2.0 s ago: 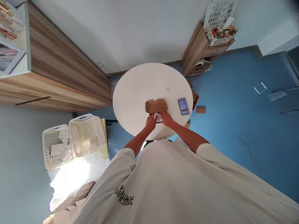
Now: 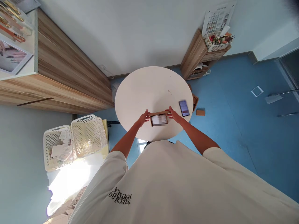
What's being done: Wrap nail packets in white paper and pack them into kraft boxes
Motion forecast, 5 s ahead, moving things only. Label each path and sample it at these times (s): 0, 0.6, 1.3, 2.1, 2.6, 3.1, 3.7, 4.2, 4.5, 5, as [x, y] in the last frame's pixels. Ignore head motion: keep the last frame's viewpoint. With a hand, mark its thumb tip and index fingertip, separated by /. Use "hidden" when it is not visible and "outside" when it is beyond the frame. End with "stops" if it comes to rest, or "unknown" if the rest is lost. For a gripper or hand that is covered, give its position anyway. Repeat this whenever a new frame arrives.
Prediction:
left hand: [148, 110]/[151, 114] [153, 127]/[153, 122] [154, 128]/[154, 121] [151, 122]/[152, 116] [152, 120]/[152, 119] [151, 120]/[151, 119] [152, 119]/[151, 118] [151, 123]/[152, 111] [151, 122]/[151, 112] [148, 130]/[151, 120]
right hand: [169, 106]/[164, 111] [167, 124]/[165, 118] [166, 124]/[165, 118] [165, 123]/[164, 115] [165, 120]/[164, 117] [164, 120]/[165, 118] [165, 119]/[164, 116] [163, 122]/[165, 112] [162, 121]/[164, 112] [163, 127]/[162, 119]

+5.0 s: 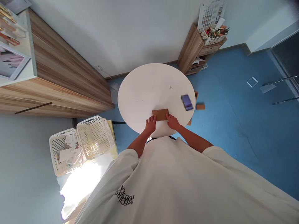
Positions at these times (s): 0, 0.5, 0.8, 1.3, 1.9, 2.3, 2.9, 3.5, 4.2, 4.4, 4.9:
kraft cardboard box: [160, 114] [160, 117] [164, 114] [188, 104] [215, 103] [219, 88] [209, 91] hidden hidden hidden hidden
left hand: [154, 127]/[156, 116] [156, 127]/[155, 117] [160, 125]/[159, 115] [184, 115]/[183, 105] [209, 110]/[209, 103] [210, 98]/[210, 92] [204, 100]/[204, 96] [184, 105]/[183, 100] [152, 122]/[151, 115] [145, 123]/[143, 116] [124, 132]/[122, 126]
right hand: [168, 122]/[166, 114] [165, 123]/[166, 116] [169, 120]/[170, 114] [192, 111]/[191, 105] [216, 109]/[216, 106] [222, 100]/[221, 97] [212, 101]/[209, 99] [193, 102]/[189, 100] [162, 116]/[159, 114] [155, 116]/[151, 114] [139, 124]/[135, 124]

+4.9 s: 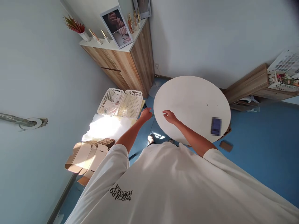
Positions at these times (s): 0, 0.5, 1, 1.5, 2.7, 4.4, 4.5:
clear plastic case: hidden hidden hidden [147, 102] [187, 120] [189, 118] [189, 118]
left hand: [151, 113]/[152, 109] [131, 112]/[133, 112] [129, 113]/[130, 113] [145, 98]/[147, 100] [184, 120]/[186, 118] [187, 116]/[187, 116] [188, 115]/[187, 116]
right hand: [165, 115]/[162, 112] [146, 112]/[144, 110] [140, 112]/[139, 110] [148, 107]/[150, 102] [190, 123]/[187, 120] unknown

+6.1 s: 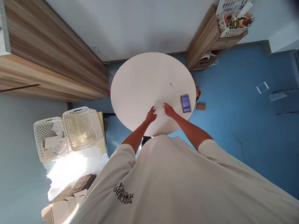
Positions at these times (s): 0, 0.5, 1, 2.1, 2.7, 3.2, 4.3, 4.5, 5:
card of press-on nails: hidden hidden hidden hidden hidden hidden [108, 110] [137, 108] [160, 113]
left hand: [156, 115]/[154, 106] [151, 112]/[152, 108] [130, 115]/[132, 111] [60, 126]/[64, 122] [57, 128]/[59, 127] [57, 128]/[59, 128] [105, 105]/[110, 105] [134, 105]/[137, 104] [154, 115]/[154, 110]
right hand: [165, 109]/[164, 103] [164, 109]/[160, 106] [141, 111]/[136, 109] [85, 125]/[82, 125] [78, 125]/[76, 125] [77, 127]/[75, 127] [114, 109]/[113, 106] [140, 107]/[140, 108] [163, 112]/[162, 113]

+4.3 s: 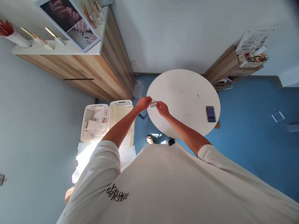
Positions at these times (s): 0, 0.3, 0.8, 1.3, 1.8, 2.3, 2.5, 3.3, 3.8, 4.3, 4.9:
card of press-on nails: [153, 104] [174, 108] [189, 117] [186, 118] [187, 118] [187, 118] [187, 118] [186, 114] stops
left hand: [150, 100]/[152, 101] [171, 105]/[173, 105] [182, 118]/[181, 114] [183, 121]/[181, 117] [182, 117]/[180, 113] [184, 115]/[182, 109] [183, 114]/[180, 108] [181, 118]/[182, 113] [181, 122]/[183, 115] [181, 126]/[184, 117] [176, 127]/[177, 117]
right hand: [157, 105]/[155, 103] [176, 107]/[175, 109] [192, 117]/[190, 118] [190, 119]/[188, 119] [193, 116]/[190, 114] [190, 114]/[188, 110] [190, 113]/[189, 109] [189, 118]/[188, 111] [190, 123]/[187, 116] [189, 126]/[186, 117] [190, 122]/[187, 115]

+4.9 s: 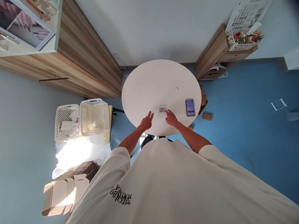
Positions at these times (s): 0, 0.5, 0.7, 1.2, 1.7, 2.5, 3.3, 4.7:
white wrapping paper sheet: hidden hidden hidden [102, 154] [100, 154] [102, 153] [123, 141] [152, 116]
left hand: [152, 123]/[154, 114] [133, 128]/[135, 122] [123, 133]/[126, 128] [105, 141]/[110, 136] [109, 140]/[113, 136] [98, 145]/[106, 140] [115, 138]/[121, 130] [145, 119]/[146, 113]
right hand: [166, 118]/[165, 110] [151, 123]/[147, 118] [143, 132]/[139, 128] [132, 142]/[129, 139] [123, 143]/[122, 139] [110, 149]/[111, 145] [133, 131]/[134, 134] [164, 115]/[158, 112]

